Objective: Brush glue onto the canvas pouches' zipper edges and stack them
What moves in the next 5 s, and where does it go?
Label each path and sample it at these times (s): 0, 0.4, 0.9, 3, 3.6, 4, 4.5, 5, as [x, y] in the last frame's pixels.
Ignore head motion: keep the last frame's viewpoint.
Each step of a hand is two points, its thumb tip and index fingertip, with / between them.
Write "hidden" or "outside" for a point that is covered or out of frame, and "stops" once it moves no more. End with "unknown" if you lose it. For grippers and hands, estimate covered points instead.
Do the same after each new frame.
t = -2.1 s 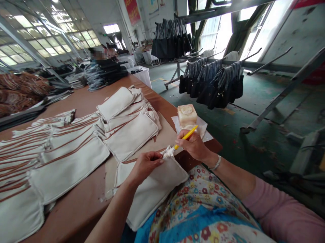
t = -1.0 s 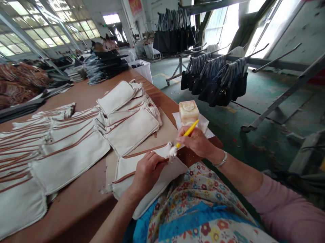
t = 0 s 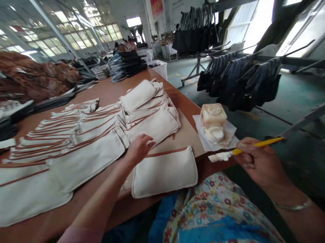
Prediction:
yellow-handled glue brush: [245, 149] [251, 148] [226, 146] [241, 148] [236, 137] [236, 132] [234, 134] [233, 150]
white canvas zipper pouch: [165, 173] [171, 170] [192, 180] [98, 162] stops
white canvas zipper pouch: hidden hidden hidden [168, 174] [180, 181] [191, 185] [190, 183] [185, 183]
left hand: [147, 139]/[145, 137] [187, 152]/[184, 151] [201, 162]/[203, 162] [169, 143]/[165, 148] [194, 153]/[191, 151] [208, 164]/[205, 160] [206, 165]/[204, 165] [195, 164]/[193, 165]
right hand: [242, 148]/[248, 155] [246, 144]/[250, 150] [221, 146]/[223, 150] [240, 142]/[247, 147] [232, 134]/[235, 137] [227, 130]/[231, 135] [228, 131]/[233, 135] [226, 145]/[230, 147]

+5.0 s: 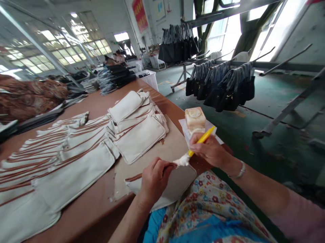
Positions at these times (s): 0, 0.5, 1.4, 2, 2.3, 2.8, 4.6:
yellow-handled glue brush: [196, 148] [204, 149] [224, 128] [213, 131] [214, 135] [210, 137] [222, 135]
white canvas zipper pouch: [168, 185] [73, 192] [88, 168] [88, 168] [88, 168] [88, 168] hidden
white canvas zipper pouch: [141, 138] [141, 138] [146, 133] [153, 144] [159, 153] [171, 170] [83, 175]
left hand: [170, 166]/[170, 167] [71, 154]/[66, 155] [145, 121]/[142, 120] [151, 129]/[149, 129] [159, 139]/[159, 138] [172, 151]/[174, 148] [124, 155]/[124, 155]
right hand: [190, 144]/[194, 146] [199, 147]/[204, 150] [217, 128]/[218, 131] [209, 130]/[209, 132] [212, 135]/[212, 136] [201, 136]/[203, 140] [224, 131]/[231, 137]

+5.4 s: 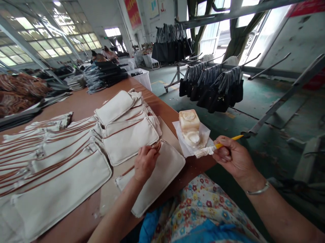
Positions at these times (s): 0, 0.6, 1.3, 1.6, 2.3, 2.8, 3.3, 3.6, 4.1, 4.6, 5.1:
yellow-handled glue brush: [219, 146] [206, 145] [191, 139] [198, 137] [192, 162] [202, 156] [218, 161] [221, 159] [214, 144] [217, 152] [223, 162]
white canvas zipper pouch: [153, 175] [156, 178] [158, 189] [157, 190] [143, 198] [60, 212] [55, 201] stops
white canvas zipper pouch: [130, 140] [130, 140] [130, 140] [130, 140] [130, 140] [130, 140] [134, 140] [134, 140] [165, 186] [177, 207] [179, 218]
left hand: [158, 154]/[157, 154] [163, 149]/[159, 150] [171, 163]/[169, 163] [171, 167]/[169, 168] [166, 177]/[166, 177] [41, 176]/[41, 179] [137, 126]/[135, 124] [143, 126]/[141, 126] [168, 159]/[170, 157] [179, 181]/[180, 182] [178, 190]/[177, 189]
right hand: [220, 142]/[227, 149] [205, 142]/[209, 143] [184, 139]/[186, 142] [192, 136]/[194, 138] [190, 158]/[193, 160] [198, 155]/[199, 155] [214, 156]/[215, 160] [219, 154]/[220, 160] [204, 145]/[207, 148] [210, 152]/[214, 158] [219, 156]/[222, 156]

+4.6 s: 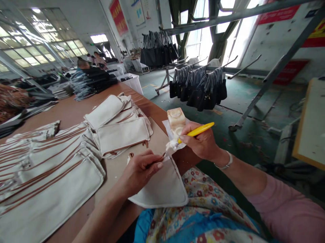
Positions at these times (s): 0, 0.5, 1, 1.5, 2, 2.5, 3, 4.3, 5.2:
yellow-handled glue brush: [189, 136] [193, 142] [205, 126] [193, 126] [192, 131] [200, 128] [175, 138] [191, 135] [208, 137]
white canvas zipper pouch: [161, 185] [163, 194] [160, 177] [53, 203] [53, 203] [53, 203] [53, 203] [53, 203] hidden
white canvas zipper pouch: hidden hidden hidden [143, 182] [149, 183] [150, 183] [157, 184] [134, 189] [59, 205]
left hand: [162, 165]/[165, 167] [162, 172]/[162, 172] [148, 157]/[147, 159] unknown
right hand: [184, 136]/[187, 141] [190, 138]/[193, 138] [210, 120]/[216, 126] [190, 125]/[191, 127] [190, 130]/[190, 132] [196, 125]/[198, 129] [171, 137]/[174, 140] [186, 131]/[191, 134] unknown

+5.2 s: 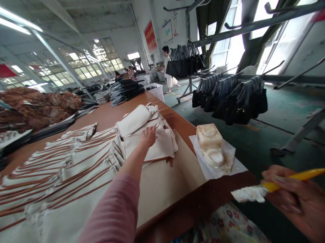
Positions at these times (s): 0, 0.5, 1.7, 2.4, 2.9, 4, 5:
yellow-handled glue brush: [287, 186] [301, 189] hidden [306, 213] [230, 161] [238, 174] [280, 170]
white canvas zipper pouch: [151, 144] [158, 137] [152, 219] [172, 208] [188, 224] outside [95, 238]
left hand: [156, 136]/[157, 129] [152, 136]/[150, 136] [170, 192]/[172, 190] [171, 168]/[165, 170] [186, 176]/[182, 175] [206, 202]/[203, 203] [136, 184]/[135, 182]

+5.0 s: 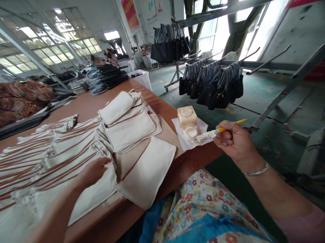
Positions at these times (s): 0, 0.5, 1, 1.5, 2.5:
yellow-handled glue brush: [220, 130] [208, 140] [205, 139] [198, 133] [191, 132]
white canvas zipper pouch: [84, 194] [72, 196] stops
white canvas zipper pouch: [148, 171] [151, 172] [155, 172] [157, 176] [169, 182]
left hand: [121, 161]/[120, 160] [152, 147]/[152, 148] [156, 142]/[153, 146] [163, 146]/[160, 148] [174, 163]/[173, 162]
right hand: [221, 126]/[230, 132] [208, 136]/[215, 142] [204, 133]/[209, 137] [194, 131]/[199, 132] [187, 130]/[191, 134]

